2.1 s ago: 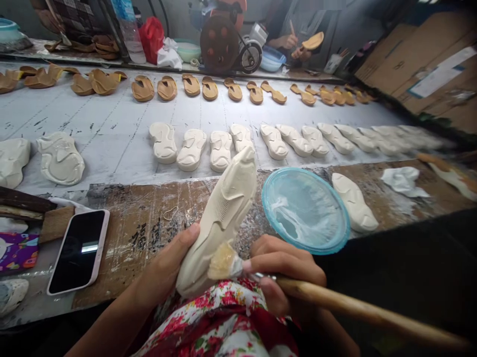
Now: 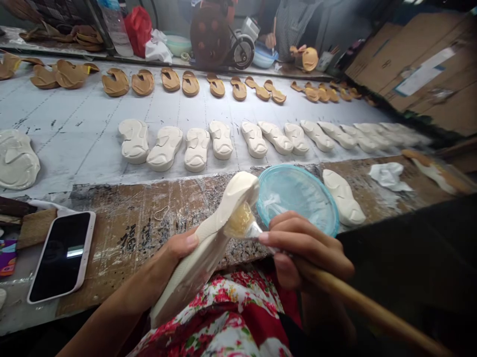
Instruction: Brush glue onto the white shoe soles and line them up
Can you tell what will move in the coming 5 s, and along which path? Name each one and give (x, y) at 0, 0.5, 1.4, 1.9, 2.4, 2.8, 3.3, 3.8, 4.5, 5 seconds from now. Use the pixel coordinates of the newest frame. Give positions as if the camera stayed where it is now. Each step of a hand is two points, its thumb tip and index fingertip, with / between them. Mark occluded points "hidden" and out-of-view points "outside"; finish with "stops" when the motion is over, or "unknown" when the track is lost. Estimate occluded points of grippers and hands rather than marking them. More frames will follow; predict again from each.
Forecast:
wooden-handled glue brush: (328, 283) (308, 307) (281, 284) (376, 253) (293, 285) (324, 269) (343, 244) (361, 199) (417, 222) (441, 228)
white shoe sole: hidden (224, 226) (203, 222) (217, 218) (223, 211) (218, 203) (95, 146) stops
white shoe sole: (196, 148) (196, 148) (196, 148) (196, 148) (196, 148) (196, 148) (196, 148) (201, 147) (267, 217) (281, 221)
right hand: (274, 246)/(262, 241) (259, 289)/(246, 281) (282, 317)/(260, 292) (320, 248)/(296, 248) (258, 266)/(248, 260) (268, 246)/(262, 247) (285, 231)/(280, 231) (332, 200)/(329, 211) (344, 203)/(337, 197) (366, 204)/(369, 193)

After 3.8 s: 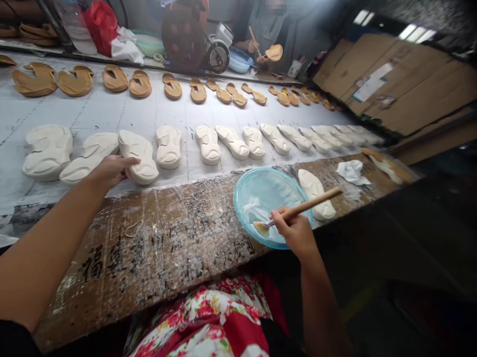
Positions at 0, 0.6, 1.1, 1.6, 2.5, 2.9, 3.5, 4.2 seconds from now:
wooden-handled glue brush: (298, 209) (324, 245) (331, 261) (326, 262) (306, 199) (346, 244) (361, 247) (356, 256)
white shoe sole: (138, 157) (200, 239) (210, 245) (211, 231) (212, 217) (235, 209) (256, 206) (245, 207)
left hand: (137, 155)/(139, 153) (190, 234)/(206, 243) (201, 259)/(211, 245) unknown
right hand: (272, 212)/(272, 223) (263, 223)/(256, 216) (275, 227)/(265, 219) (281, 235)/(272, 238) (288, 205)/(293, 215) (291, 236)/(283, 234) (292, 248)/(285, 246) (297, 235)/(292, 239)

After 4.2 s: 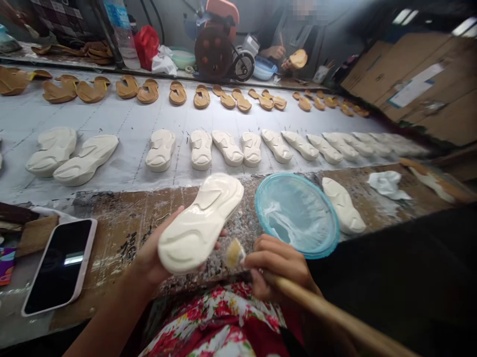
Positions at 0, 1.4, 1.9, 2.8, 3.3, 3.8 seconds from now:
wooden-handled glue brush: (324, 309) (348, 291) (308, 305) (374, 287) (406, 234) (359, 261)
white shoe sole: (201, 222) hidden (243, 227) (227, 224) (269, 225) (237, 208)
right hand: (257, 264)/(249, 268) (288, 263)/(278, 253) (276, 298)/(262, 285) (313, 273)/(297, 275) (315, 200)/(310, 195) (293, 243)/(288, 238)

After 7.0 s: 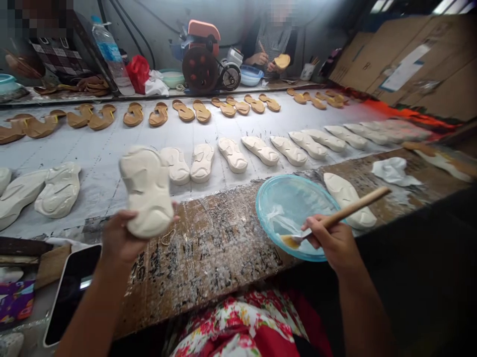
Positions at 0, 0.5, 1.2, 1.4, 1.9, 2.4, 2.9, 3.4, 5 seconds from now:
wooden-handled glue brush: (335, 217) (378, 273) (404, 277) (316, 307) (334, 209) (405, 307) (418, 288) (356, 326) (474, 239)
white shoe sole: (147, 191) (244, 253) (263, 247) (259, 224) (236, 226) (287, 250) (291, 234) (288, 222) hidden
left hand: (143, 205)/(158, 192) (225, 254)/(241, 244) (226, 244)/(245, 241) (229, 227)/(251, 232) (219, 227)/(232, 224) (244, 237)/(267, 244) (250, 236)/(262, 240) (244, 219)/(251, 210) unknown
right hand: (305, 218)/(302, 232) (305, 230)/(296, 219) (316, 241)/(307, 241) (280, 294)/(265, 282) (315, 214)/(319, 226) (318, 292)/(309, 289) (321, 280)/(312, 281) (313, 305)/(307, 307) (373, 220)/(373, 215)

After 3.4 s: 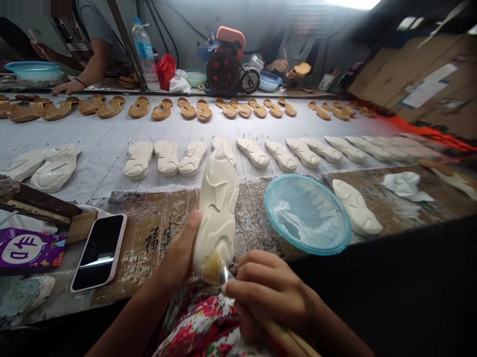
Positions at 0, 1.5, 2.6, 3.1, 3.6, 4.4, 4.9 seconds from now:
wooden-handled glue brush: (265, 320) (393, 252) (316, 282) (387, 243) (370, 254) (370, 241) (409, 217)
white shoe sole: (217, 212) hidden (241, 201) (259, 214) (281, 211) (185, 172) (164, 155)
right hand: (235, 296)/(226, 296) (316, 226)/(310, 219) (295, 273)/(283, 266) (345, 251)/(328, 256) (320, 237)/(305, 235) (312, 231)/(307, 228) (354, 208)/(343, 209)

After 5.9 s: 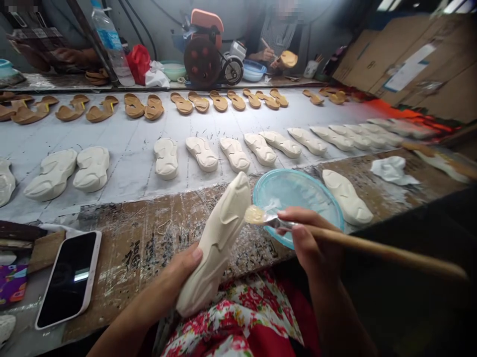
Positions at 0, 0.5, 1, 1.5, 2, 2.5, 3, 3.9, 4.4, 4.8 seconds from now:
wooden-handled glue brush: (354, 243) (351, 281) (380, 263) (350, 302) (359, 295) (311, 314) (399, 205) (421, 225) (411, 248) (395, 264)
white shoe sole: (215, 244) (222, 250) (229, 239) (235, 229) (240, 226) (242, 214) (190, 183) (262, 236) (281, 233) (286, 224)
left hand: (206, 246)/(219, 255) (220, 274)/(230, 252) unknown
right hand: (291, 221)/(279, 216) (286, 243)/(274, 240) (305, 232)/(296, 234) (282, 299)/(264, 297) (294, 281)/(279, 278) (282, 309)/(277, 302) (338, 204)/(333, 212) (344, 208)/(341, 198) (348, 236)/(339, 229) (355, 261)/(338, 252)

